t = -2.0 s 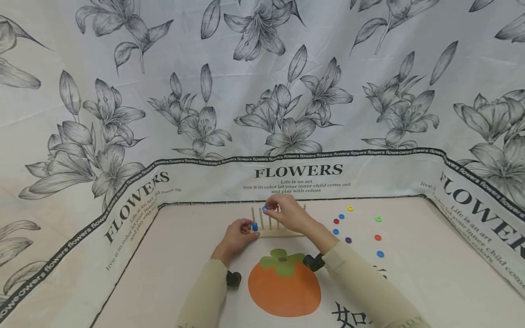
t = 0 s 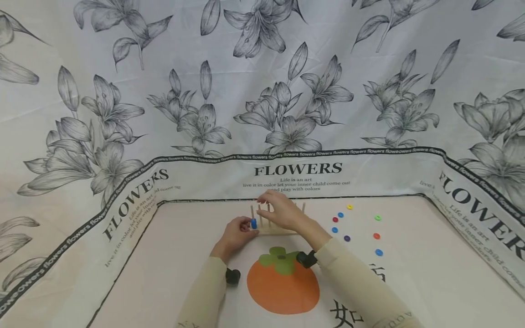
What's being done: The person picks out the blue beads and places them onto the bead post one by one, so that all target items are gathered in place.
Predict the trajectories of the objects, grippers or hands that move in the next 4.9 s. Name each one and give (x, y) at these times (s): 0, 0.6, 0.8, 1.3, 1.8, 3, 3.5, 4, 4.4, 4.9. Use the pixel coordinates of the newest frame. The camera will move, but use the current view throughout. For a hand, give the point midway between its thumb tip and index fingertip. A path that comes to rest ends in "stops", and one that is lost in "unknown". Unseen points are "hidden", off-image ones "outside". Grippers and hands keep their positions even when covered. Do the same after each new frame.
blue bead: (379, 252) (379, 252) (379, 252) (379, 252) (379, 252) (375, 249) (354, 240) (325, 234) (304, 228) (284, 222)
right hand: (266, 207) (302, 213) (317, 215) (350, 224) (377, 237) (379, 250) (358, 241) (331, 235) (310, 231) (291, 223)

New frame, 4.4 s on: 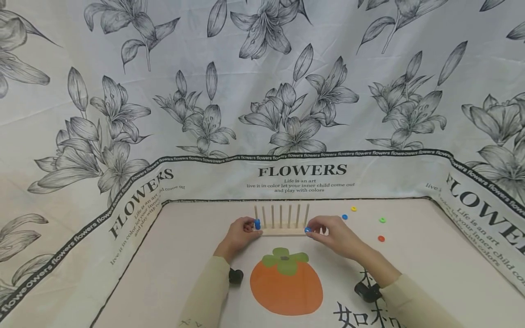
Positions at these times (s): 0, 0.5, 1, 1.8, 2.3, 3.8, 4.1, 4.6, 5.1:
blue bead: (308, 230) (288, 223) (273, 214) (257, 204) (256, 204) (257, 218) hidden hidden hidden
right hand: (314, 232) (294, 224) (279, 216) (264, 205) (263, 205) (297, 210) (318, 212) (347, 212) (354, 214)

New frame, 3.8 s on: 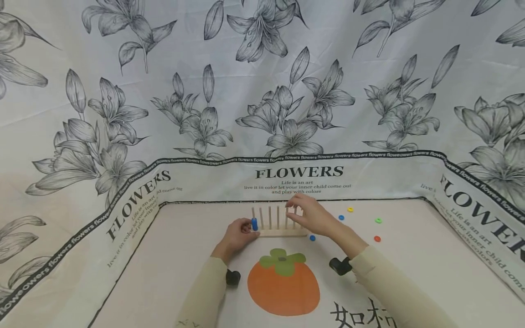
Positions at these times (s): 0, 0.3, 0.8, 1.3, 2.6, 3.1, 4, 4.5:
blue bead: (341, 218) (341, 218) (341, 218) (341, 218) (341, 217) (345, 215) (340, 214) (327, 212)
right hand: (294, 211) (315, 213) (344, 213) (350, 215) (348, 217) (351, 216) (345, 213) (333, 214)

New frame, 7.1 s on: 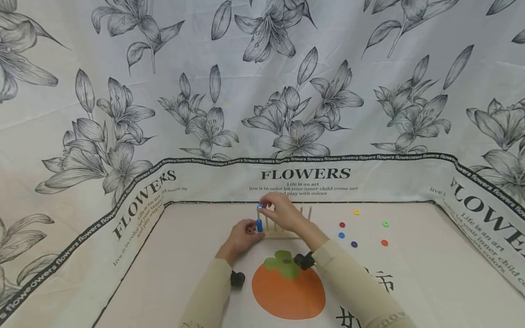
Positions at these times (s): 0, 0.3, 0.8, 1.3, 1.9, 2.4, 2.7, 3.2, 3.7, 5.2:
blue bead: (260, 206) (259, 206) (259, 207) (259, 219) hidden hidden hidden hidden hidden hidden
blue bead: (341, 235) (341, 235) (341, 235) (341, 235) (341, 235) (341, 235) (341, 235) (341, 235) (342, 234) (326, 223)
right hand: (267, 207) (266, 208) (265, 209) (270, 208) (298, 211) (326, 217) (341, 221) (351, 228) (350, 235) (332, 225)

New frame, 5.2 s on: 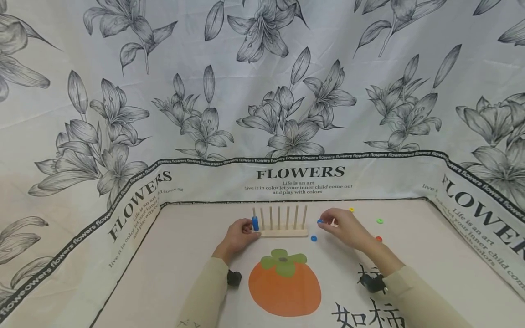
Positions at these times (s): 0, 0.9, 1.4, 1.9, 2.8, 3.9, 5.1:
blue bead: (321, 221) (286, 211) (270, 208) (258, 205) (254, 208) (255, 216) hidden
right hand: (327, 223) (292, 213) (276, 209) (265, 207) (261, 208) (295, 213) (324, 236)

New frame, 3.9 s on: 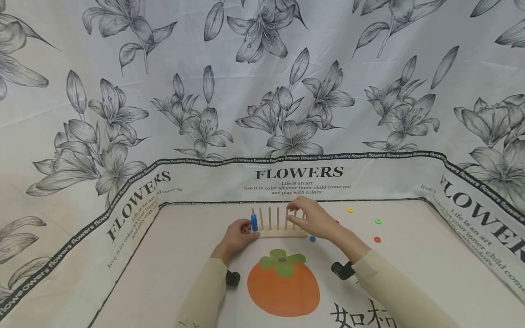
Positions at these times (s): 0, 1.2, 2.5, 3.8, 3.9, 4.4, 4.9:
blue bead: (313, 239) (313, 239) (313, 238) (309, 233) (308, 230) (294, 216) (276, 206)
right hand: (294, 213) (323, 236) (321, 239) (317, 234) (315, 232) (300, 219) (282, 210)

